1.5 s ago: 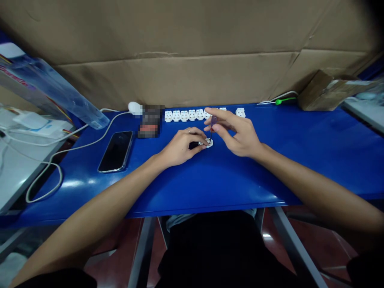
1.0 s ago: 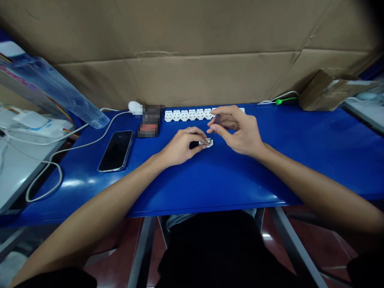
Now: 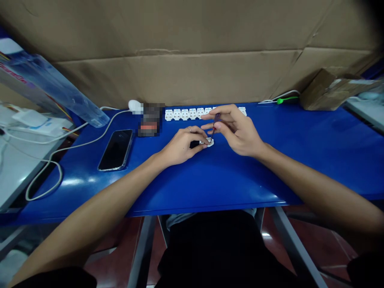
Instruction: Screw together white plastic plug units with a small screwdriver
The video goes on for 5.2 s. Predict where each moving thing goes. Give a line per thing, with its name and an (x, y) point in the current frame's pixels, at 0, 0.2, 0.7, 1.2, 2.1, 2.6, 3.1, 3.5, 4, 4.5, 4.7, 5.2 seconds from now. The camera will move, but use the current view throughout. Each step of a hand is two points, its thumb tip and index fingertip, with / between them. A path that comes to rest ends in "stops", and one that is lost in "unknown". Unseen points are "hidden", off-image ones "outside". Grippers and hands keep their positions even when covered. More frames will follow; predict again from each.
left hand: (207, 145)/(211, 146) (206, 144)/(210, 146) (207, 146)/(208, 136) (207, 147)/(209, 138) (209, 149)/(203, 145) (208, 150)/(208, 143) (209, 151)/(212, 145) stops
right hand: (216, 127)/(208, 113) (213, 128)/(210, 117) (215, 129)/(206, 116) (214, 128)/(210, 121) (212, 126)/(211, 120) (217, 125)/(215, 114) (218, 124)/(216, 112) (217, 125)/(215, 113) (216, 131)/(212, 120) (217, 129)/(212, 118) (216, 127)/(213, 113) (215, 127)/(210, 116)

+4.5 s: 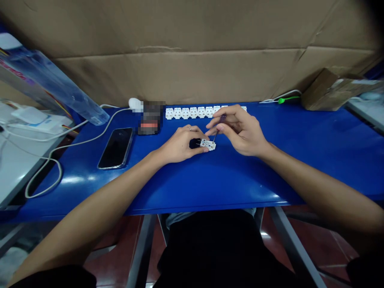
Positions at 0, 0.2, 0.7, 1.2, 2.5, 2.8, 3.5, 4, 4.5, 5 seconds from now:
small purple-handled screwdriver: (220, 126) (220, 124) (219, 123) (219, 123) (218, 124) (218, 125) (218, 125) (217, 124) (217, 125) (229, 108)
left hand: (208, 150)/(211, 143) (209, 150)/(211, 143) (210, 150)/(212, 144) (211, 150)/(212, 144) (210, 150)/(213, 143) (210, 150)/(213, 144) (211, 151)/(211, 145) (213, 152)/(205, 150) (214, 152)/(204, 152) (204, 144)/(212, 126)
right hand: (218, 128)/(213, 116) (217, 126)/(214, 112) (216, 126)/(211, 114) (218, 124)/(210, 111) (217, 125)/(212, 111) (219, 124)/(211, 114) (218, 124)/(220, 117) (213, 122)/(218, 116) (211, 120)/(218, 116) (229, 113)/(218, 103)

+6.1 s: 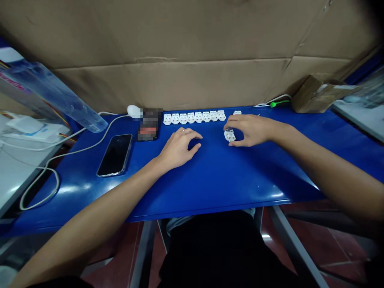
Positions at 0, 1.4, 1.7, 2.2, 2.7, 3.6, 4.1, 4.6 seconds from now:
small purple-handled screwdriver: hidden (247, 102) (246, 108) (248, 114) (238, 125) (220, 136) (224, 126) (218, 153)
white plastic plug unit: (229, 135) (228, 115) stops
white plastic plug unit: (238, 113) (238, 113) (237, 116) (238, 119) (230, 128) (210, 143) stops
small white plastic clamp strip: hidden (239, 124) (239, 124) (239, 126) (231, 137) (212, 153) stops
left hand: (199, 144)/(202, 139) (200, 144)/(203, 139) (199, 144)/(202, 139) (200, 145)/(203, 139) (200, 145)/(202, 140) (203, 146)/(205, 143) (201, 147)/(207, 146) (200, 147)/(207, 147)
right hand: (229, 143)/(226, 134) (237, 114)/(235, 107) (236, 121)/(237, 112) (237, 124)/(238, 117) (228, 135)/(230, 128) (211, 144)/(210, 135) (225, 129)/(214, 128) (218, 154)/(211, 157)

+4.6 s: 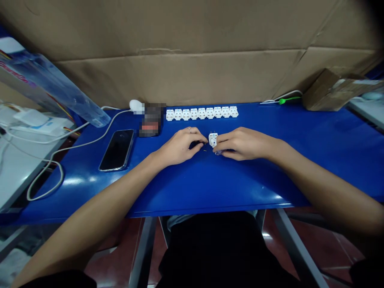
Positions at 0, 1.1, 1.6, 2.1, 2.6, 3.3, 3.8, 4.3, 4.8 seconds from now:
small purple-handled screwdriver: (221, 151) (221, 132) (228, 123) (227, 125) (222, 134) (234, 120) stops
left hand: (202, 144)/(209, 144) (200, 139)/(205, 139) (206, 138)/(208, 138) (207, 140)/(207, 142) (203, 144)/(207, 145) (213, 156)/(219, 152) (215, 159)/(217, 158) (212, 159)/(213, 156) (213, 156)/(209, 158)
right hand: (221, 151)/(214, 155) (216, 136)/(213, 135) (227, 124)/(222, 124) (224, 128)/(219, 127) (218, 142)/(212, 140) (231, 119)/(228, 122) (230, 122)/(227, 126) (231, 120)/(227, 122) (231, 122)/(226, 122)

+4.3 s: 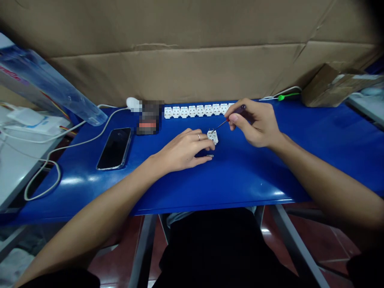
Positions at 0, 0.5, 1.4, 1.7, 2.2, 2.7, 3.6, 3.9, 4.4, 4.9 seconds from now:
small purple-handled screwdriver: (231, 118) (230, 118) (237, 112) (237, 113) (244, 107) (249, 102) (249, 103) (238, 113) (229, 121) (229, 121)
left hand: (211, 157)/(211, 154) (211, 154)/(208, 155) (207, 138)/(208, 139) (211, 136)/(211, 138) (210, 130)/(212, 129) (217, 133)/(218, 131) (208, 139)/(211, 141) stops
right hand: (229, 117)/(225, 119) (229, 119)/(225, 119) (233, 117)/(228, 118) (237, 111)/(232, 115) (243, 103)/(239, 108) (247, 98)/(243, 105) (249, 94)/(245, 103) (235, 108)/(235, 115) (228, 119)/(225, 123) (228, 119)/(225, 123)

